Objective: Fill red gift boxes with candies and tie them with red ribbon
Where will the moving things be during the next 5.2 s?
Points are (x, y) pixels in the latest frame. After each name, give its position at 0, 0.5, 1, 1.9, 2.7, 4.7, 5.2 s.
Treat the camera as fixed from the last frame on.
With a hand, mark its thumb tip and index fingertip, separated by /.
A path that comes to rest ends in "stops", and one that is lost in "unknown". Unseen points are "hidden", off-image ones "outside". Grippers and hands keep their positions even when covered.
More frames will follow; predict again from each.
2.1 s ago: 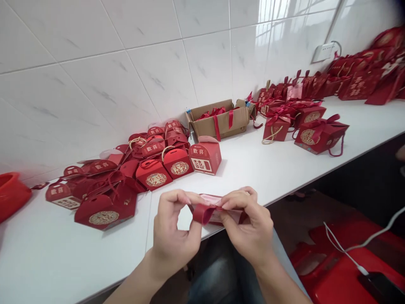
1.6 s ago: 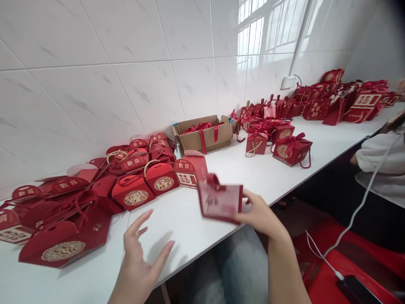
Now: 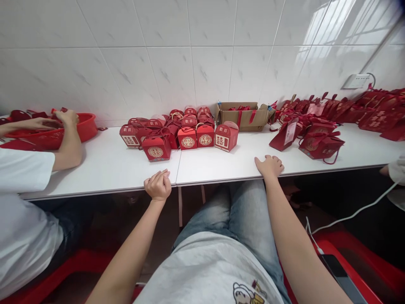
red gift box with rounded flaps and square cream label: (226, 137) (226, 137) (226, 137) (226, 137) (226, 137) (220, 144) (201, 150)
red satin ribbon: hidden hidden hidden hidden hidden (250, 114) (237, 112)
left hand: (166, 177)/(169, 174) (165, 178)/(169, 174) (163, 178)/(167, 174) (163, 178)/(168, 174) (162, 179)/(166, 172) (220, 148)/(211, 127) (200, 151)/(187, 128)
right hand: (257, 158)/(266, 157) (256, 158)/(260, 157) (254, 162)/(246, 161) (253, 161)/(253, 159) (252, 159)/(264, 153) (246, 115)/(244, 122) unknown

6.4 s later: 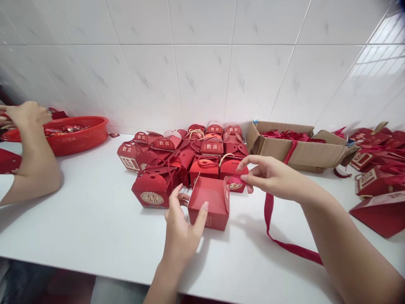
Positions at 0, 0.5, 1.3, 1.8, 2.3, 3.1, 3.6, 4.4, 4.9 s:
red gift box with rounded flaps and square cream label: (209, 204) (212, 207) (212, 208) (214, 209) (224, 208) (222, 220) (223, 219) (224, 219) (226, 221)
red satin ribbon: (269, 211) (267, 215) (259, 219) (257, 222) (260, 222) (270, 222) (273, 226) (275, 224) (274, 229)
left hand: (203, 204)/(183, 186) (201, 205)/(184, 188) (202, 209)/(190, 193) (203, 208)/(192, 192) (223, 201)/(231, 196) (225, 206)/(229, 200) (226, 207)/(227, 199) (227, 208)/(231, 197) (227, 206)/(231, 200)
right hand: (243, 179)/(241, 177) (236, 184)/(234, 181) (226, 194)/(219, 181) (229, 199)/(231, 198) (236, 203)/(239, 203) (237, 193)/(237, 194) (248, 196)/(267, 203) (249, 194)/(266, 201) (243, 201)/(260, 208)

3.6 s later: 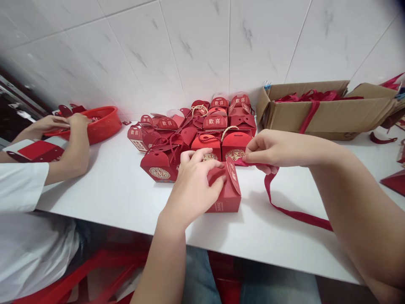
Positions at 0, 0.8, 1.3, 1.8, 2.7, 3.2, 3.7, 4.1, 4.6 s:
red gift box with rounded flaps and square cream label: (225, 189) (227, 190) (228, 191) (228, 195) (224, 197) (225, 199) (221, 199) (217, 201) (217, 194)
red satin ribbon: (269, 191) (272, 189) (269, 194) (260, 192) (259, 191) (258, 191) (260, 188) (243, 197) (232, 179)
left hand: (222, 176)/(225, 169) (223, 177)/(229, 167) (223, 175)/(228, 169) (220, 174)/(228, 169) (218, 166)/(228, 174) (222, 167)/(224, 181) (219, 163)/(223, 174) (216, 154)/(222, 166) (204, 188)/(201, 163)
right hand: (244, 163)/(265, 169) (245, 161)/(264, 167) (238, 169)/(256, 174) (230, 175)/(246, 179) (229, 178)/(245, 179) (231, 179)/(246, 179) (228, 167)/(236, 170) (226, 157)/(231, 174) (286, 111)/(272, 132)

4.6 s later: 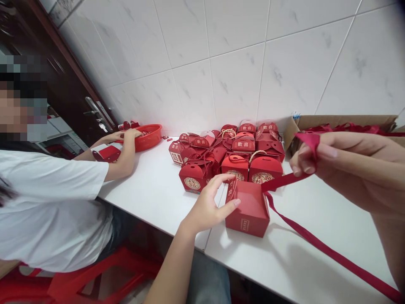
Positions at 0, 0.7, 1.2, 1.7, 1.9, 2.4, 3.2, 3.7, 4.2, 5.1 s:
red gift box with rounded flaps and square cream label: (247, 209) (252, 206) (259, 210) (254, 211) (253, 213) (247, 228) stops
red satin ribbon: (272, 193) (278, 202) (274, 210) (268, 214) (265, 214) (258, 202) (231, 182) (303, 177) (299, 159) (270, 153)
left hand: (238, 200)/(236, 178) (230, 186)/(225, 184) (233, 190)/(228, 188) (234, 181)/(232, 196) (234, 179)/(230, 193) (219, 177)/(218, 188) (185, 152)/(184, 154) (191, 117)/(190, 128) (230, 85)/(231, 100) (230, 97)/(216, 83)
right hand: (319, 150)/(307, 162) (257, 164)/(257, 174) (240, 182)/(244, 196) (236, 186)/(238, 197) (235, 187)/(236, 197) (265, 185)/(264, 185) (308, 203)/(307, 206) (342, 145)/(341, 160) (309, 116)/(304, 134) (281, 87)/(275, 103)

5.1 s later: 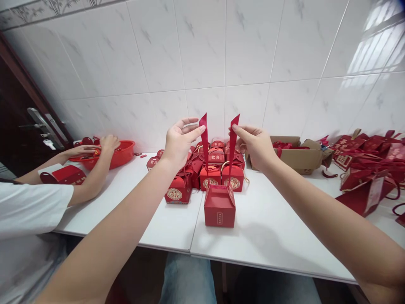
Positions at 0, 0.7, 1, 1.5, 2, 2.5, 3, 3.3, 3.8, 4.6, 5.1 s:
red satin ribbon: (231, 160) (229, 160) (223, 146) (223, 146) (228, 148) (220, 147) (219, 150) (219, 147) (219, 146) (219, 187) (220, 194)
left hand: (206, 129)/(197, 120) (215, 129)/(209, 125) (224, 130)/(220, 127) (222, 132)/(217, 120) (219, 136)/(220, 143) (209, 143)/(215, 137) (222, 151)/(225, 146) (223, 145)/(222, 142) (203, 143)/(205, 146) (169, 197)/(167, 201) (171, 212)/(167, 219)
right hand: (232, 127)/(231, 133) (225, 128)/(223, 134) (218, 131)/(219, 136) (219, 124)/(223, 131) (221, 133)/(222, 135) (223, 142)/(223, 141) (226, 143)/(218, 146) (224, 142)/(219, 142) (234, 141)/(231, 141) (266, 190)/(266, 195) (279, 198)/(279, 203)

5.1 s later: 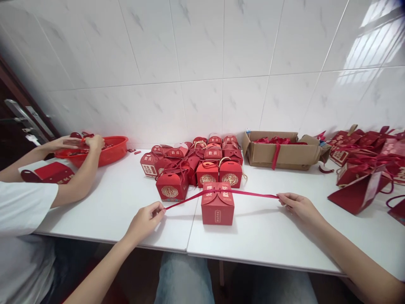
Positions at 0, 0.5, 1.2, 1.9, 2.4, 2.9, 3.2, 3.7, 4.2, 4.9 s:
red satin ribbon: (217, 191) (217, 190) (218, 188) (217, 189) (219, 190) (220, 194) (221, 195) (228, 193) (232, 189) (223, 194)
left hand: (165, 210)/(161, 218) (162, 203)/(162, 196) (211, 192)/(215, 186) (207, 189)/(205, 183) (208, 189)/(201, 200) (205, 191)/(199, 202) (206, 192)/(199, 201) (205, 194)/(199, 200) (229, 180)/(228, 181) (207, 191)/(206, 192)
right hand: (277, 195)/(277, 199) (277, 190)/(276, 186) (221, 196)/(216, 176) (223, 191)/(221, 179) (227, 189)/(237, 199) (232, 191)/(240, 201) (234, 196)/(238, 202) (244, 189)/(247, 197) (233, 187)/(231, 187) (223, 193)/(227, 200)

